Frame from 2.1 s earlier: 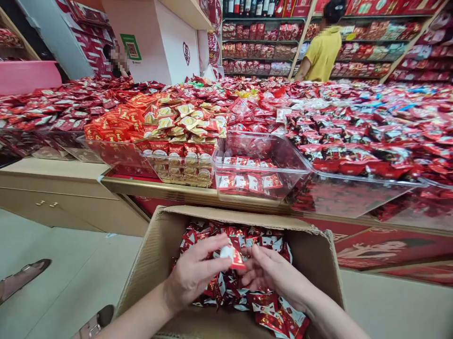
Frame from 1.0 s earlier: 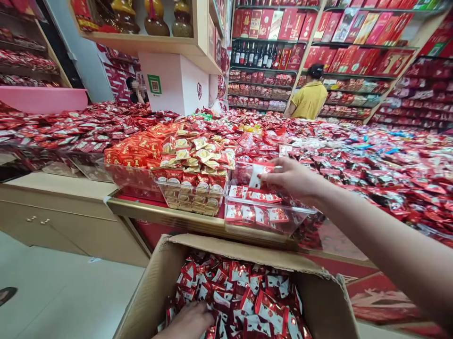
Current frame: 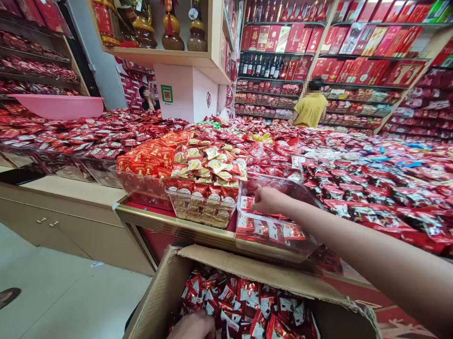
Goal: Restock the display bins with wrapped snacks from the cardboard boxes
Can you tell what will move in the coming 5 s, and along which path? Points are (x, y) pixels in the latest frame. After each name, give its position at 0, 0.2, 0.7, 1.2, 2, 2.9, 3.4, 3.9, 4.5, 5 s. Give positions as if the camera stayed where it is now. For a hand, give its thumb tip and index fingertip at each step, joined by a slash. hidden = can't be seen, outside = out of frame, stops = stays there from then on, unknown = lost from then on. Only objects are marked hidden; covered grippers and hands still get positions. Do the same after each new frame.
red and white snack packet: hidden (229, 336) (280, 319) (268, 337) hidden hidden hidden hidden hidden hidden
red and white snack packet: hidden hidden hidden hidden hidden (273, 313) (334, 250) (272, 208) (269, 206) hidden
left hand: outside (214, 319)/(218, 318) (269, 311)/(261, 290) (266, 325)/(269, 331) outside (262, 307)/(259, 283) (237, 315)/(242, 315) unknown
right hand: (253, 207)/(257, 204) (264, 233)/(265, 241) (294, 303)/(287, 324) (280, 338)/outside outside/(308, 336) (290, 316)/(285, 315) (348, 272)/(345, 254) (270, 221)/(273, 216) (266, 232)/(271, 227) (279, 197)/(281, 200)

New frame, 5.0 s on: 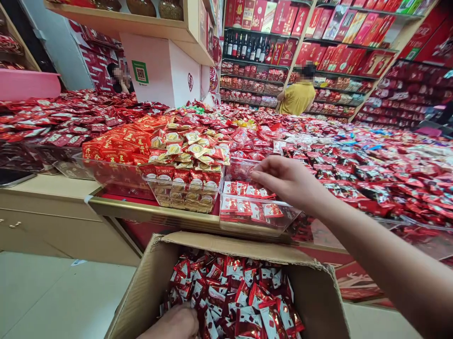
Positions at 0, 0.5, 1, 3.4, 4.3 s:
red and white snack packet: hidden (256, 292) (263, 285) hidden hidden
left hand: (206, 326)/(202, 332) (247, 269)/(250, 266) (255, 279)/(254, 261) unknown
right hand: (253, 179)/(256, 182) (257, 289)/(262, 295) (271, 274)/(272, 288) (293, 229)/(292, 233) (288, 267)/(279, 267)

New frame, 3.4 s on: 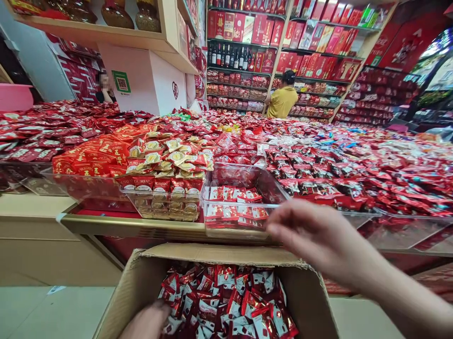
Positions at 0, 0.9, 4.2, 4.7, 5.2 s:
right hand: (268, 233)/(268, 236) (273, 271)/(265, 272) unknown

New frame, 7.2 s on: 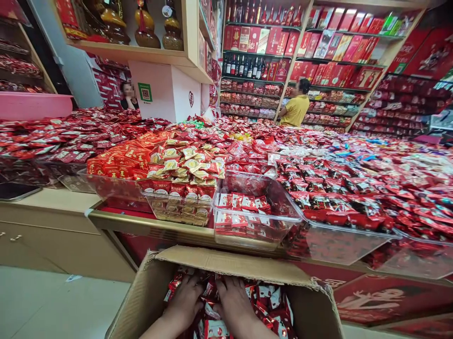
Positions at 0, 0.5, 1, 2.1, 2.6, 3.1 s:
red and white snack packet: hidden hidden (242, 287) (243, 268) hidden hidden
left hand: (199, 305)/(204, 298) (208, 292)/(213, 293) (243, 287)/(233, 250) (241, 258)/(240, 256) (215, 234)/(226, 210) (209, 259)/(206, 268)
right hand: (217, 308)/(216, 283) (227, 295)/(222, 299) (259, 282)/(254, 268) unknown

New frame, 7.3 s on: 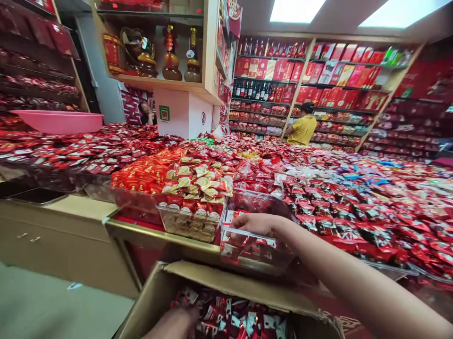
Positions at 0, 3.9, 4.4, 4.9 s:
red and white snack packet: hidden (245, 307) (242, 326) (236, 328)
left hand: (192, 327)/(196, 334) (248, 311)/(238, 272) (251, 331)/(242, 287) outside/(245, 299)
right hand: (231, 240)/(230, 241) (258, 284)/(258, 296) (254, 307)/(254, 313) (253, 320)/(252, 326)

